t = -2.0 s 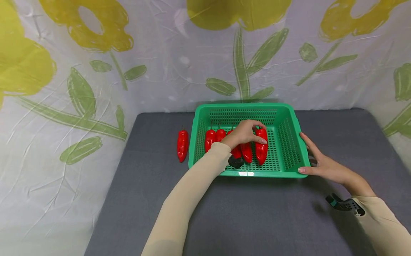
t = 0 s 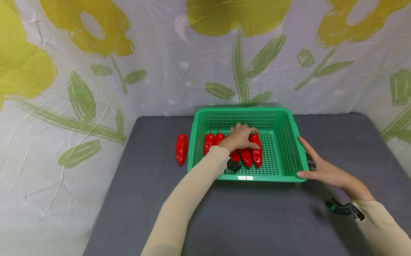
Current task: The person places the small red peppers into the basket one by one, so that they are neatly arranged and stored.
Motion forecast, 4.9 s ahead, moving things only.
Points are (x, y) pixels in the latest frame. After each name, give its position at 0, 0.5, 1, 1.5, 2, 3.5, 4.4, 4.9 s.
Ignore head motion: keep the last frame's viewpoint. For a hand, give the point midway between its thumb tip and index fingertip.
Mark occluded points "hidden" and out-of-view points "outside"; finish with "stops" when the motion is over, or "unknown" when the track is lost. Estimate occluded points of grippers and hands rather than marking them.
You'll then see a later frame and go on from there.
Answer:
left hand: (256, 140) (256, 140) (255, 142) (256, 135) (216, 116) (178, 141) (174, 140) (174, 136)

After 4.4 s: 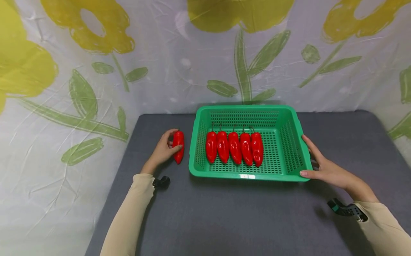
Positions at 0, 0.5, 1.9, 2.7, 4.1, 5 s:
small red pepper: (179, 146) (178, 143) (202, 119) (240, 121) (270, 133) (273, 139)
left hand: (176, 138) (176, 134) (202, 111) (242, 113) (271, 123) (275, 129)

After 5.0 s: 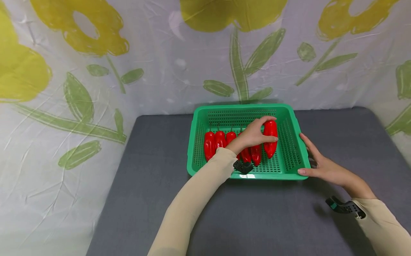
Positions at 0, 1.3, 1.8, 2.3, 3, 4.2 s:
small red pepper: (270, 138) (277, 147) (278, 149) (276, 147) (274, 148) (272, 152)
left hand: (273, 128) (276, 133) (276, 131) (276, 133) (275, 133) (271, 140)

